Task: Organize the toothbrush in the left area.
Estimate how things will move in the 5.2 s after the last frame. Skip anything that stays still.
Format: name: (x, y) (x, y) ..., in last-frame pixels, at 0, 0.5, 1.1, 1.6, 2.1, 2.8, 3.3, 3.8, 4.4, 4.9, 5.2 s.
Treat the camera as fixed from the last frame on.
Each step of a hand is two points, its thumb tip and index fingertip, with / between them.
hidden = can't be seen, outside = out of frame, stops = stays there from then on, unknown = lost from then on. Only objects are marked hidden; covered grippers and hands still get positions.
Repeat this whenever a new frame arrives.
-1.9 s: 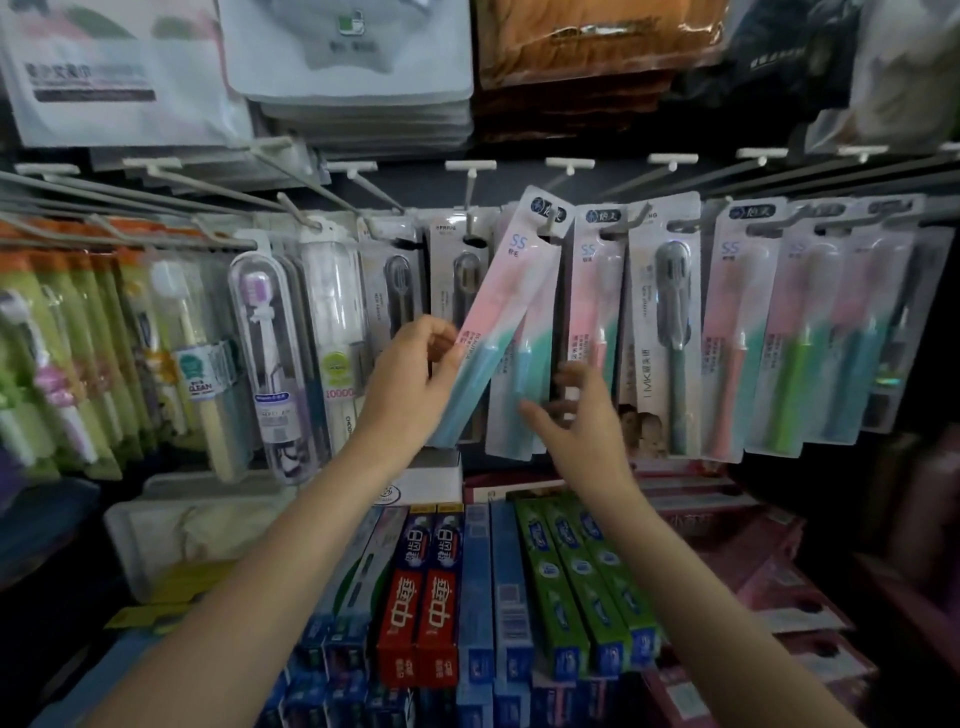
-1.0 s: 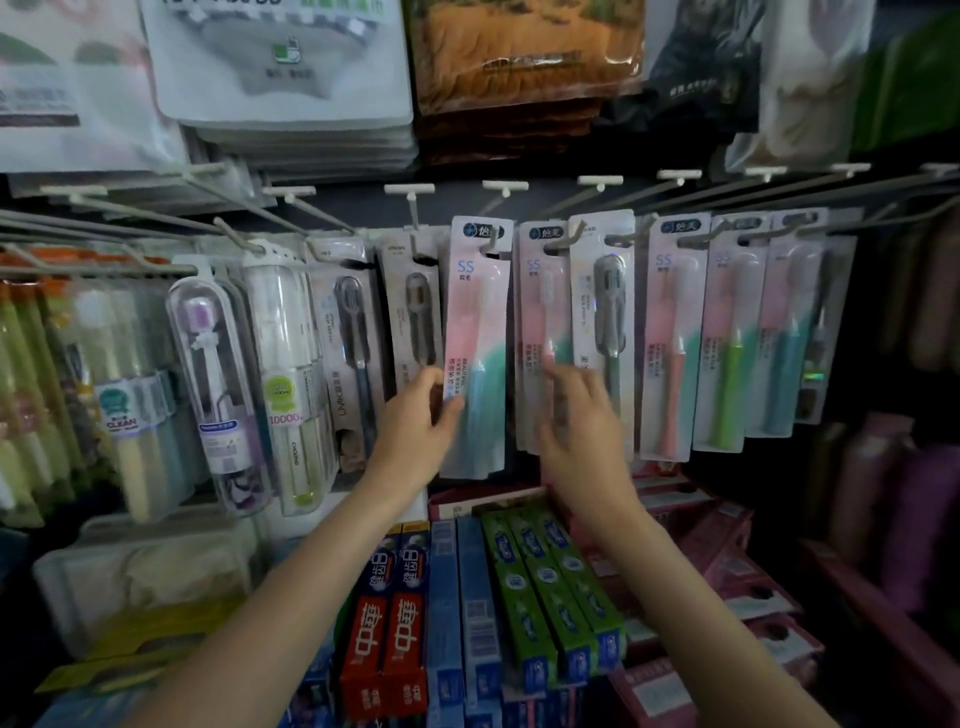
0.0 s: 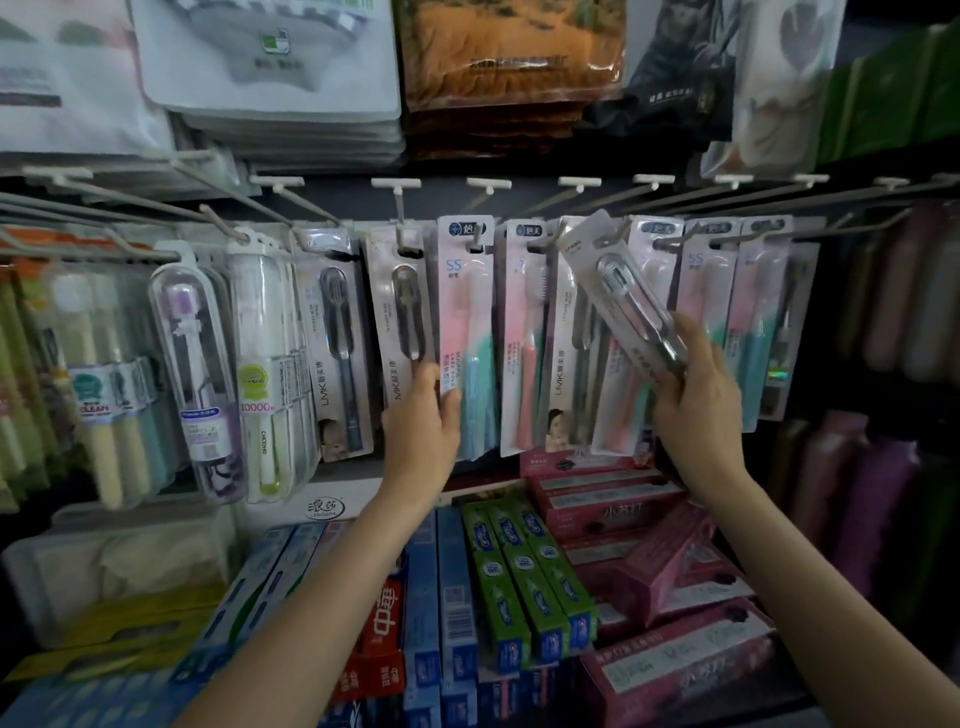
blue toothbrush in pink-teal pack: (466, 339) (454, 337) (458, 343) (463, 340) (454, 334) (440, 328) (469, 331) stops
gray toothbrush in white pack: (633, 312) (631, 312) (600, 332) stops
pink toothbrush in pink-teal pack: (522, 336) (522, 336) (522, 336) (532, 325) (522, 332) (557, 343) (556, 355) (525, 351) (506, 344) (534, 342) (545, 342)
green toothbrush in pink-teal pack: hidden hidden hidden hidden hidden (525, 372) (525, 372) (561, 388) (602, 406) (744, 398) (783, 348)
left hand: (455, 382)/(450, 384) (429, 381)/(422, 377) (443, 393)/(438, 385) (454, 399)/(446, 396) (438, 391)/(430, 392) (406, 386)/(401, 381) (510, 394)/(514, 380) (530, 386)/(532, 383) (488, 382)/(490, 378) (522, 389)/(520, 394) (536, 390)/(529, 389)
right hand: (669, 377)/(666, 313) (672, 372)/(672, 309) (603, 373)/(614, 330) (526, 396)/(538, 349) (516, 371)/(552, 334) (549, 397)/(568, 362) (544, 410)/(543, 397) (507, 410)/(505, 397) (625, 410)/(591, 361) (792, 467)/(770, 409) (812, 406)/(818, 361)

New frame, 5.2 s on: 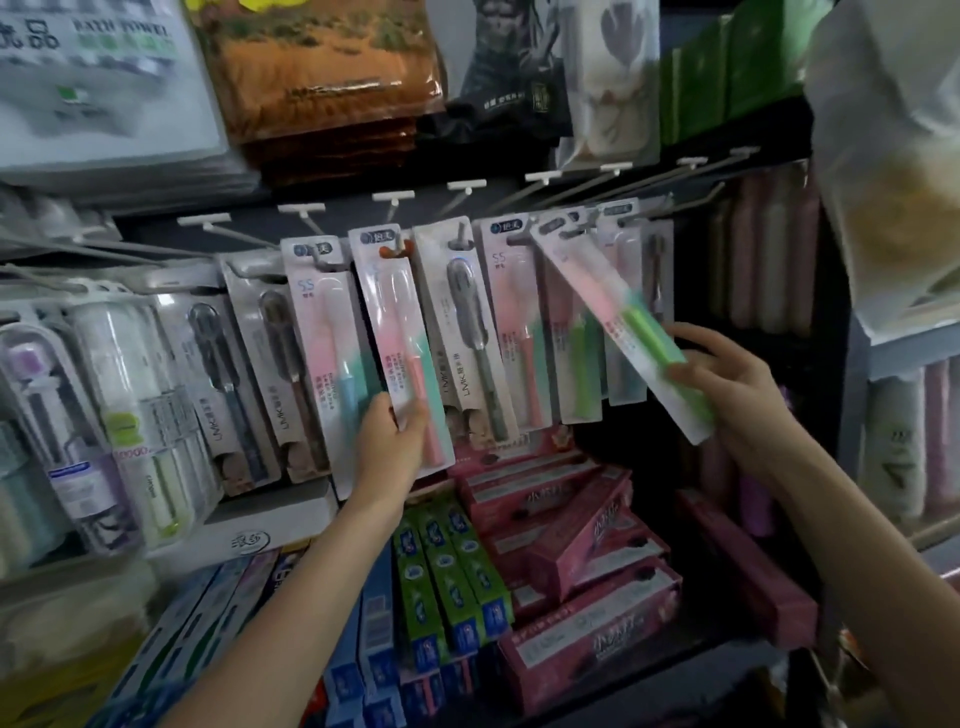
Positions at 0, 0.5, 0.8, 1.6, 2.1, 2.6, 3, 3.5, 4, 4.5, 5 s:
pink toothbrush in pink-teal pack: (402, 348) (406, 354) (376, 337) (355, 319) (365, 334) (375, 353) stops
green toothbrush in pink-teal pack: (624, 323) (576, 312) stops
children's toothbrush in yellow-orange pack: hidden hidden (415, 339) (392, 345) (482, 363) (393, 341) (11, 470) outside outside outside hidden
left hand: (419, 394)/(417, 394) (421, 396)/(408, 411) (375, 400)/(361, 392) (354, 396)/(337, 385) (369, 401)/(358, 396) (339, 433)/(327, 419) outside outside outside outside (337, 407)/(306, 378)
right hand: (658, 372)/(657, 330) (624, 379)/(643, 355) (457, 412)/(447, 394) (400, 399)/(413, 340) (528, 360)/(513, 344) (468, 357)/(465, 334) (163, 476)/(121, 452) outside outside (249, 384)/(228, 363) (345, 464)/(355, 430)

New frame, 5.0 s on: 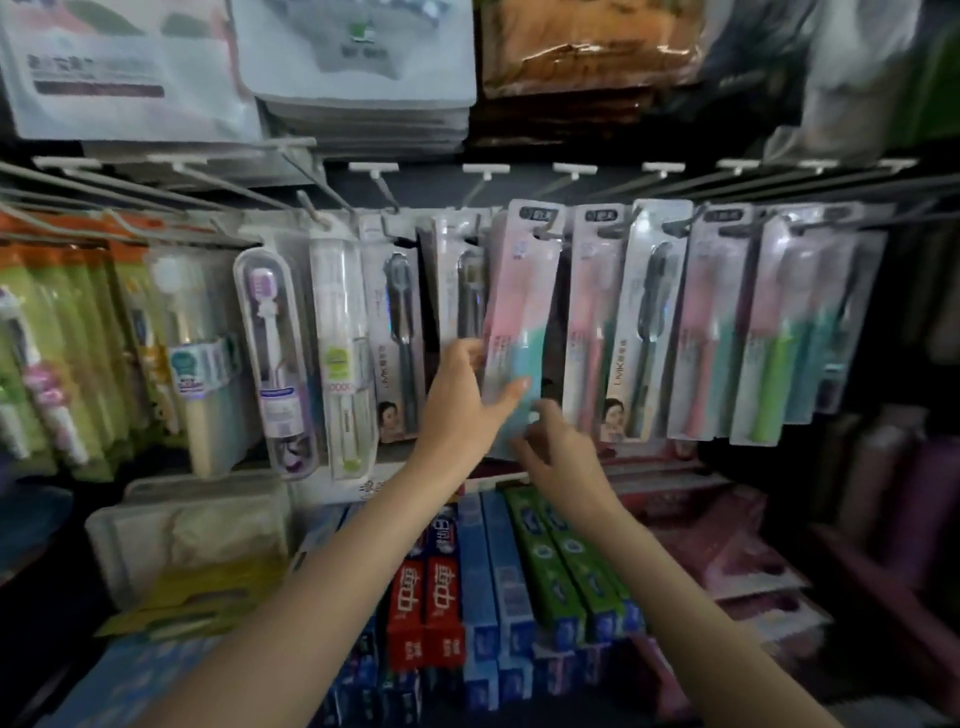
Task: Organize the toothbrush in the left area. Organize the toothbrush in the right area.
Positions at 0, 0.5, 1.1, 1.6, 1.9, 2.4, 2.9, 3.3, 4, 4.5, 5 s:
blue toothbrush in pink-teal pack: (521, 327) (503, 307) (508, 309) (510, 314) (499, 311) (534, 331) (516, 328) stops
pink toothbrush in pink-teal pack: (593, 327) (593, 327) (616, 336) (653, 319) (657, 314) (644, 330) (648, 324) (685, 367) (767, 345) (764, 329) (728, 316)
left hand: (522, 376)/(488, 343) (488, 370)/(466, 352) (494, 375)/(468, 358) (508, 375)/(483, 370) (488, 371)/(462, 358) (541, 401)/(519, 407) (489, 409)/(482, 428) (484, 411)/(477, 432) (502, 416)/(493, 436) (518, 419)/(512, 440) (502, 422)/(493, 440)
right hand: (512, 433)/(519, 401) (633, 370)/(617, 356) (593, 411)/(606, 390) (670, 399)/(681, 382) (676, 395)/(691, 347) (664, 407)/(678, 346) (688, 395)/(688, 334) (718, 432)/(714, 372) (798, 408)/(783, 401) (784, 376)/(797, 371) (667, 410)/(656, 382)

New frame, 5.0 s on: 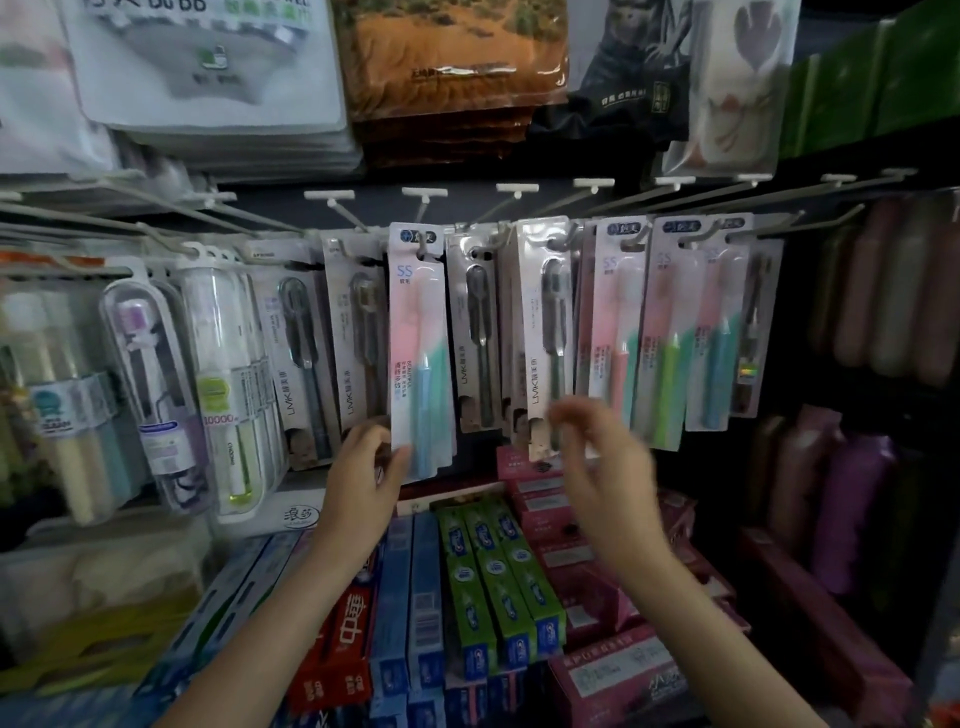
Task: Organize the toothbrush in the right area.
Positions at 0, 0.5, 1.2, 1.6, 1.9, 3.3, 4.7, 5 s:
blue toothbrush in pink-teal pack: (418, 351) (381, 336) (387, 338) (385, 342) (391, 347) (451, 353) (451, 353) (419, 345)
white toothbrush in pale pack: hidden (431, 374) (479, 350) (475, 396) (540, 414) (765, 323) (775, 314) (750, 322)
left hand: (407, 446)/(397, 465) (340, 426)/(334, 436) (348, 429)/(342, 437) (349, 433)/(340, 445) (361, 443)/(356, 444) (648, 365)/(660, 343) (549, 405)/(565, 359) (445, 380)/(387, 336)
right hand: (556, 428)/(547, 400) (433, 431)/(461, 392) (493, 392)/(502, 327) (525, 409)/(491, 357) (620, 412)/(594, 373) (775, 397)/(802, 374) (752, 350)/(779, 301) (554, 374)/(542, 338)

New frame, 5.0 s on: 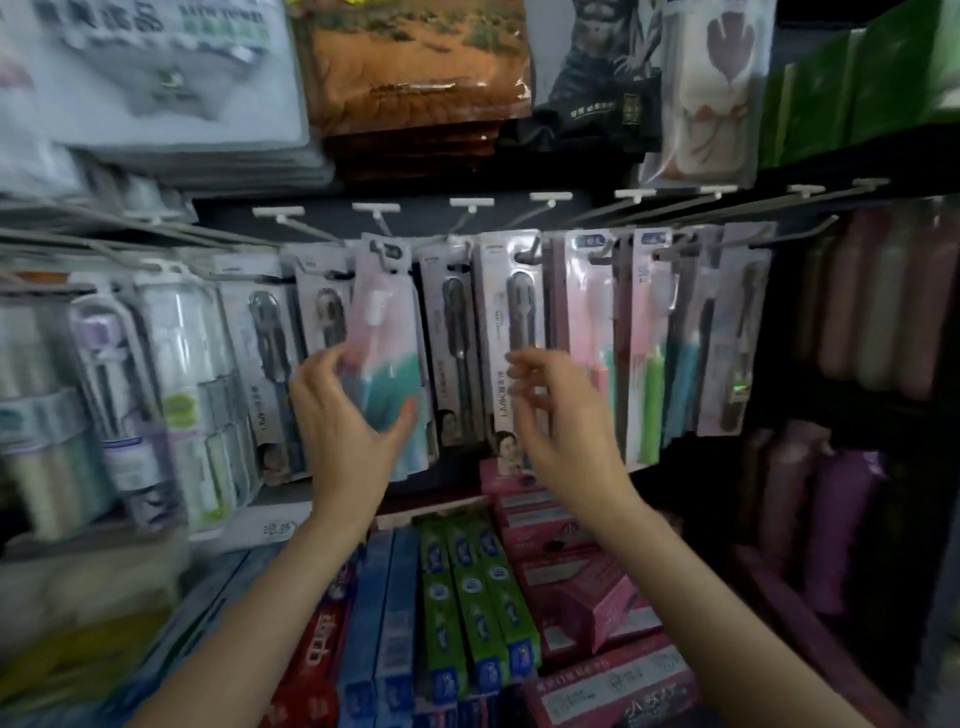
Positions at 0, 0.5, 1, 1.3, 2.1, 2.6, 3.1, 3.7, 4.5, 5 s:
blue toothbrush in pink-teal pack: (382, 360) (359, 342) (354, 339) (352, 334) (352, 337) (359, 355) (341, 371) (350, 365) (355, 385) (392, 380)
toothbrush in clear rounded case: (345, 388) (345, 388) (345, 388) (363, 375) (386, 354) (410, 360) hidden hidden hidden hidden
blue toothbrush in pink-teal pack: hidden (361, 378) (361, 378) (361, 378) (361, 378) (361, 378) (373, 377) (369, 383) (447, 333) (480, 379)
left hand: (413, 396)/(354, 351) (387, 403)/(340, 361) (364, 406)/(320, 358) (346, 400)/(313, 363) (348, 401)/(314, 369) (369, 414)/(337, 377) (379, 430)/(346, 390) (361, 413)/(349, 414) (362, 429)/(363, 421) (399, 421)/(396, 416)
right hand: (518, 390)/(507, 353) (390, 442)/(424, 394) (396, 449)/(369, 399) (399, 415)/(435, 377) (449, 393)/(451, 326) (463, 391)/(458, 322) (383, 378)/(412, 338) (406, 347)/(402, 347) (451, 306)/(441, 261) (482, 334)/(477, 291)

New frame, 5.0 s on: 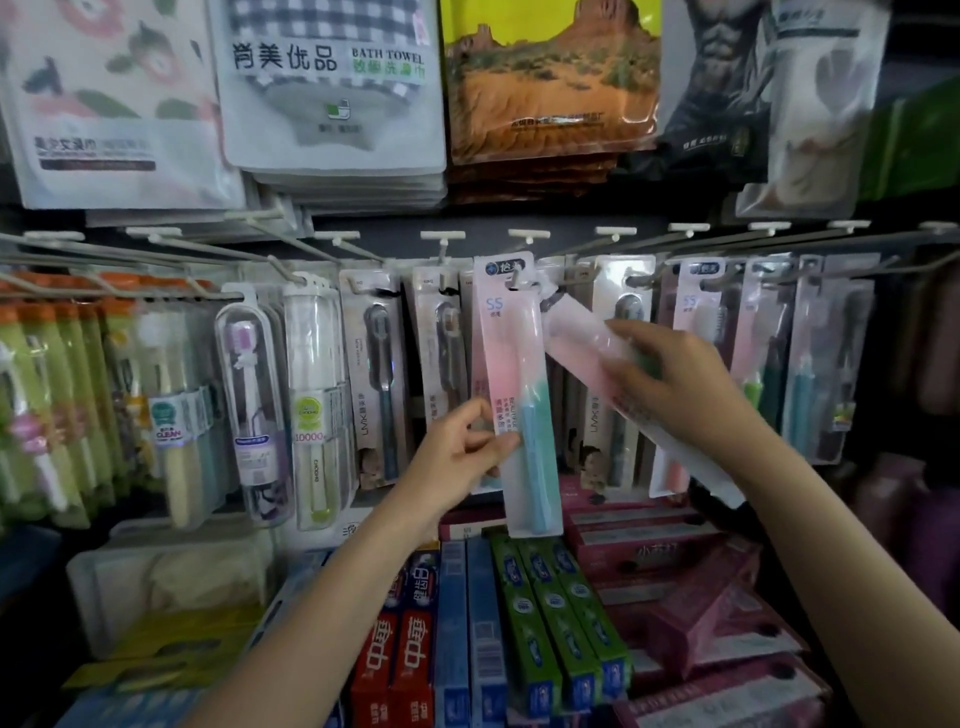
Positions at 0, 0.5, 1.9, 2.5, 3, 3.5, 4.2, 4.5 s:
blue toothbrush in pink-teal pack: (519, 395) (512, 400) (503, 368) (524, 374) (593, 380) (587, 397) (620, 395) (562, 378)
blue toothbrush in pink-teal pack: (642, 399) (555, 374) (555, 374) (555, 374) (555, 374) (555, 374) (555, 374) hidden
left hand: (516, 434)/(506, 429) (515, 438)/(501, 436) (495, 386)/(478, 368) (477, 376)/(486, 369) (482, 367)/(493, 353) (441, 383)/(457, 368) (482, 398)/(484, 375) (517, 395)/(489, 384)
right hand: (602, 354)/(593, 312) (586, 352)/(600, 317) (547, 394)/(535, 363) (499, 396)/(527, 339) (555, 359)/(559, 299) (558, 390)/(552, 334) (608, 366)/(616, 348) (612, 390)/(621, 364)

